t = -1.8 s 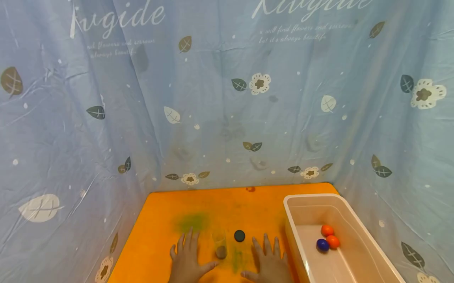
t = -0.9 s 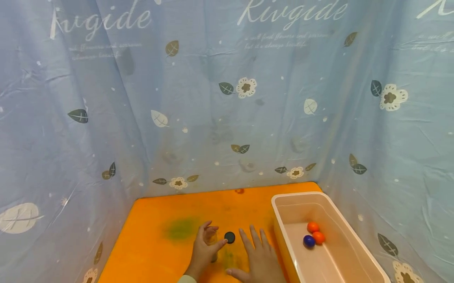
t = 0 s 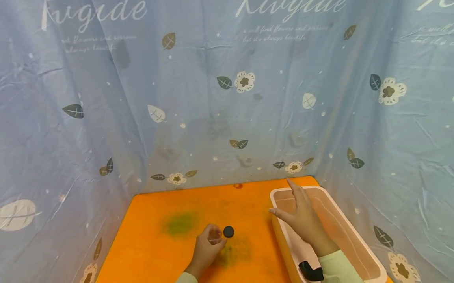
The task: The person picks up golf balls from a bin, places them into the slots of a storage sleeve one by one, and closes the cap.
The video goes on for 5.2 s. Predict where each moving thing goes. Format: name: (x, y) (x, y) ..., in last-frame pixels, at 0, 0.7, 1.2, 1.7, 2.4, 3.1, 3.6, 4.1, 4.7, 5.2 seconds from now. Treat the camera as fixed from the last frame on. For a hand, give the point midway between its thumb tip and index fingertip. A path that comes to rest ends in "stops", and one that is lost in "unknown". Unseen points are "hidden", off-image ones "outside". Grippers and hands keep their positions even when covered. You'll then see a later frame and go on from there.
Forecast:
clear plastic storage sleeve: (214, 240) (227, 247) (231, 250) (229, 248) stops
blue golf ball: (306, 234) (306, 234) (306, 234) (303, 230) (301, 231) (293, 210) (271, 207) (247, 227) (235, 242) hidden
left hand: (225, 237) (240, 250) (245, 253) (242, 251) (241, 251) (242, 255) (242, 256) (241, 256) (242, 251) (239, 253)
right hand: (281, 193) (293, 199) (295, 215) (300, 232) (303, 236) (290, 213) (269, 207) (244, 229) (233, 245) (235, 242)

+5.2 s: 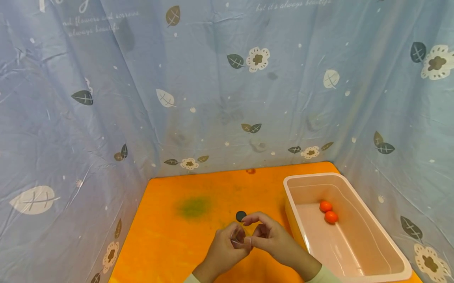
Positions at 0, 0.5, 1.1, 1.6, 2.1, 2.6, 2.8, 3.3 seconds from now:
right hand: (246, 233) (249, 226) (265, 206) (296, 185) (315, 183) (323, 191) (324, 194) (327, 204)

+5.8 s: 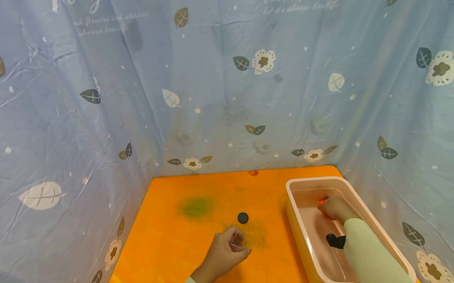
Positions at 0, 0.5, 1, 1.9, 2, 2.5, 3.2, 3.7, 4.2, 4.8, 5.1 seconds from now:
orange golf ball: (322, 204) (314, 194) (305, 187) (267, 211) (263, 216) (251, 231) (245, 237) (238, 248) stops
right hand: (322, 207) (311, 193) (302, 184) (266, 213) (262, 218) (249, 234) (242, 241) (243, 239) (249, 231) (272, 201) (288, 189)

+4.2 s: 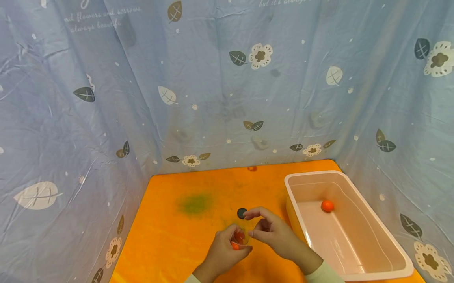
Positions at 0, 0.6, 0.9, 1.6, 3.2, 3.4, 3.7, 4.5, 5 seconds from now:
orange golf ball: (327, 206) (327, 206) hidden hidden hidden hidden hidden (316, 201) (317, 196)
right hand: (247, 226) (271, 196) (286, 184) (307, 176) unknown

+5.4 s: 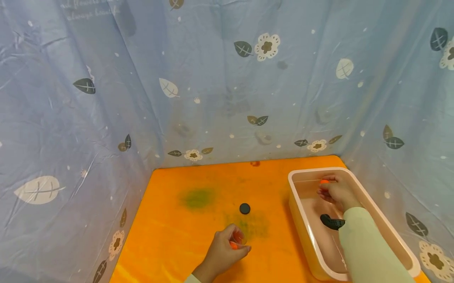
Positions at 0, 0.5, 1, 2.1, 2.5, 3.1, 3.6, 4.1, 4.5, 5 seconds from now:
orange golf ball: (324, 184) (316, 173) (294, 176) (251, 219) (244, 232) (238, 240) stops
right hand: (323, 184) (313, 171) (293, 175) (248, 222) (241, 235) (242, 236) (254, 231) (263, 226) (253, 213) (246, 204)

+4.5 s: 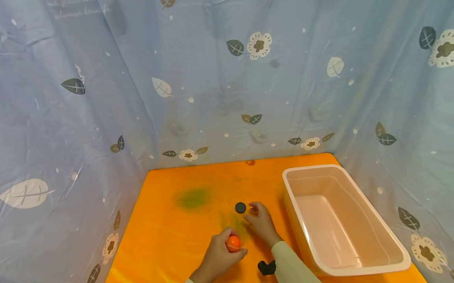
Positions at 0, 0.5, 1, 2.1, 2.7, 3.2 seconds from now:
round black cap: (240, 208) (240, 208) (240, 206) (239, 209) (233, 230) hidden
right hand: (248, 212) (241, 203) (238, 208) (238, 211) (234, 232) unknown

